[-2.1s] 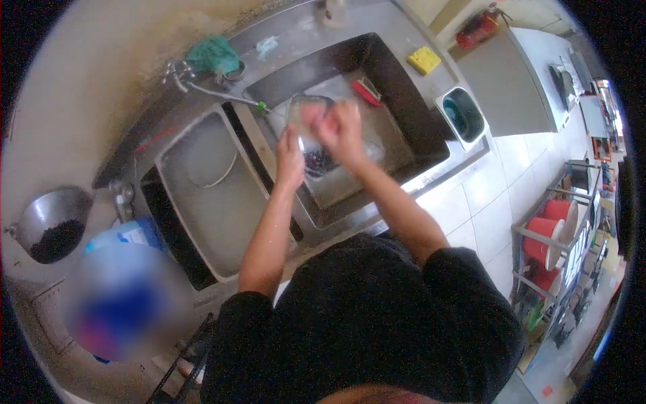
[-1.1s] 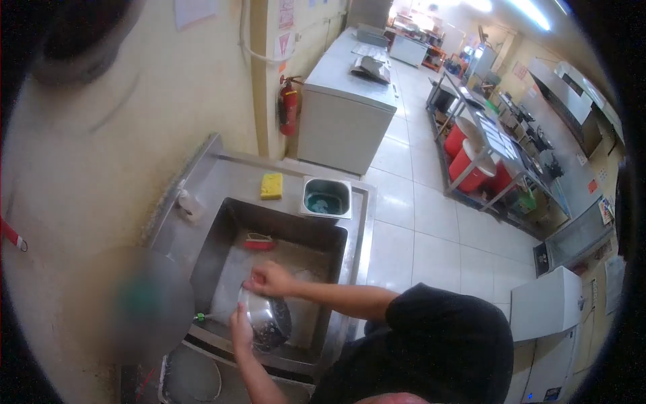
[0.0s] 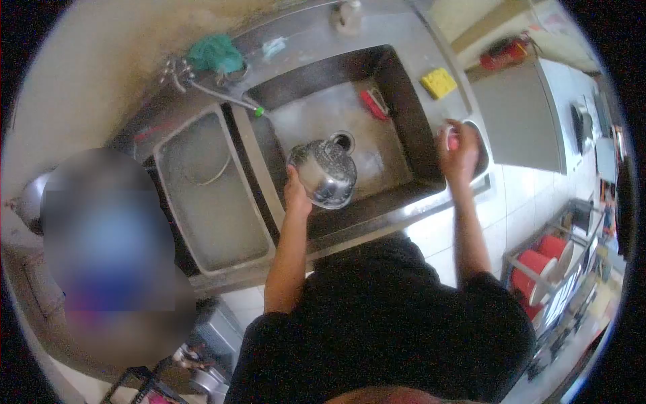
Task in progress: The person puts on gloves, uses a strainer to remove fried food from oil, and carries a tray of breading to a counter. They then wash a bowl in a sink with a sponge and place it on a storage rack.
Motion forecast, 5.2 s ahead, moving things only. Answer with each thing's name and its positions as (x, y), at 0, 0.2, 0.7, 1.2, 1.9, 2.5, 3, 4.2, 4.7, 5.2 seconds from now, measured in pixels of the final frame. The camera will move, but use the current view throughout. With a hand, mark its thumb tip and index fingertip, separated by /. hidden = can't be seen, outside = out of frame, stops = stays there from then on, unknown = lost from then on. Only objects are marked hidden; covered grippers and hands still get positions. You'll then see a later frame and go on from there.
deep stainless steel bowl: (322, 174) (321, 181) (317, 182) (312, 138) (328, 135) (323, 121) (311, 163) (327, 138) (321, 132) (316, 128)
left hand: (289, 166)/(306, 167) (291, 174)/(308, 176) (289, 174)/(305, 175) (278, 157)/(289, 156) (299, 135)/(308, 130) (297, 126)/(310, 130) (293, 156)/(289, 164) (307, 153)/(303, 154) (299, 149)/(294, 150) (288, 142)/(296, 138)
right hand: (444, 129)/(449, 123) (322, 116)/(317, 115) (286, 119)/(285, 129) (316, 104)/(315, 113) (325, 107)/(343, 116) (329, 141)/(339, 129) (277, 116)/(275, 125) (347, 123)/(344, 113) (348, 125)/(347, 109) (341, 122)/(330, 112)

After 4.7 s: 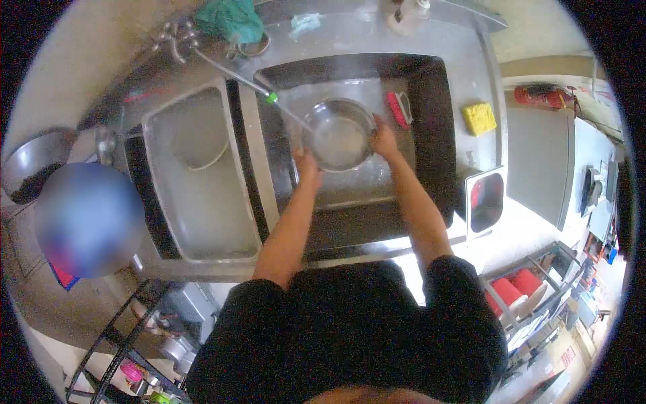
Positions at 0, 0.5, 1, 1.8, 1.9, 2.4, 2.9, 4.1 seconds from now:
deep stainless steel bowl: (338, 134) (335, 133) (331, 134) (328, 171) (325, 166) (321, 132) (321, 149) (331, 169)
left hand: (309, 148)/(302, 146) (298, 135)/(308, 132) (299, 158)/(298, 152) (297, 181)/(311, 179) (296, 173)/(309, 171) (286, 153)/(304, 155) (307, 160)/(291, 148) (317, 186)/(331, 166)
right hand: (371, 134)/(373, 116) (370, 143)/(361, 128) (369, 111)/(358, 120) (294, 120)/(297, 115) (323, 118)/(326, 108) (340, 98)/(344, 112) (313, 117)/(307, 118) (181, 33)/(200, 11)

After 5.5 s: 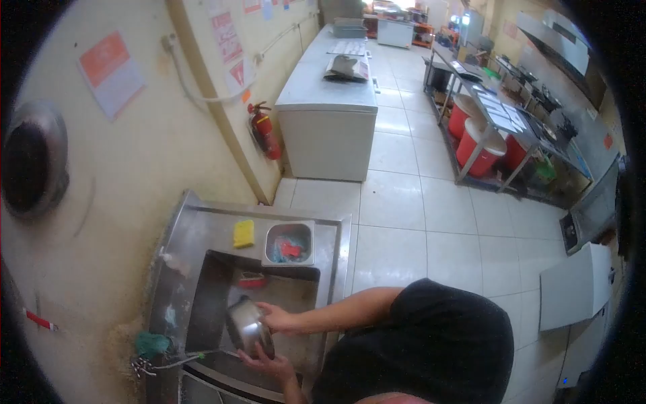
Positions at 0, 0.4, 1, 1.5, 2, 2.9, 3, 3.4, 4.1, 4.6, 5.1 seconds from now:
deep stainless steel bowl: (249, 328) (234, 328) (258, 356) (239, 334) (249, 360) (244, 339) (261, 354) (239, 350) (461, 305) (561, 310) hidden
left hand: (277, 346)/(261, 340) (234, 377)/(240, 360) (231, 373)/(239, 361) (214, 387)/(223, 365) (220, 376)/(229, 365) (206, 384)/(215, 364) (206, 374)/(220, 355) (219, 374)/(224, 363) (429, 343)/(432, 329) (550, 303)/(549, 304) unknown
right hand: (257, 319)/(253, 305) (270, 305)/(264, 301) (274, 324)/(272, 324) (259, 314)/(249, 324) (252, 338)/(244, 325) (263, 307)/(260, 315) (274, 318)/(275, 325) (280, 327)/(281, 321) (477, 390)/(477, 392) (495, 397)/(492, 399) outside

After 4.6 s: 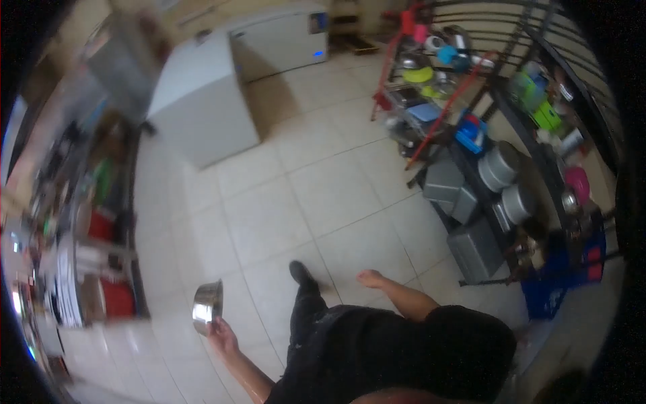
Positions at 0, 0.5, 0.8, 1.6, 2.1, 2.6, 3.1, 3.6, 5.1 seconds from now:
deep stainless steel bowl: (208, 307) (323, 48) (392, 6) (440, 10) (437, 21) (445, 11) hidden hidden hidden
left hand: (209, 323)/(211, 317) (303, 65)/(305, 65) (369, 8)/(369, 9) (432, 9)/(434, 11) (430, 23)/(432, 24) (429, 24)/(434, 29) (446, 142)/(444, 148) (448, 205)/(444, 203) outside
right hand: (358, 281)/(360, 279) (375, 289)/(375, 287) (384, 242)/(381, 241) (410, 145)/(408, 149) (419, 136)/(417, 139) (401, 147)/(396, 157) (333, 204)/(325, 211) (336, 301)/(336, 301) outside

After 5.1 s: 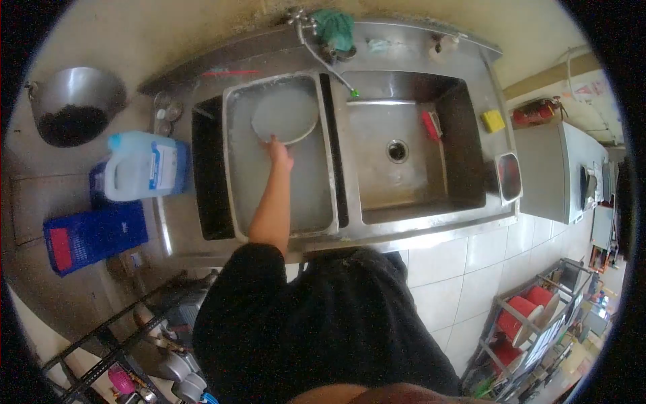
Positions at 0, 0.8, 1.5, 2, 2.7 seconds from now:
red scrubbing sponge: (502, 172) (502, 172) (502, 172) (502, 172) (523, 171)
wide shallow steel bowl: (285, 115) (311, 115) (372, 105) (439, 85) (423, 145)
left hand: (272, 134)/(266, 138) (288, 133)/(283, 130) (352, 107)/(345, 85) (410, 112)/(442, 104) (403, 140)/(394, 139)
right hand: (404, 302)/(402, 300) (415, 284)/(411, 280) (422, 280)/(416, 280) (462, 252)/(462, 257) (522, 163)/(521, 162)

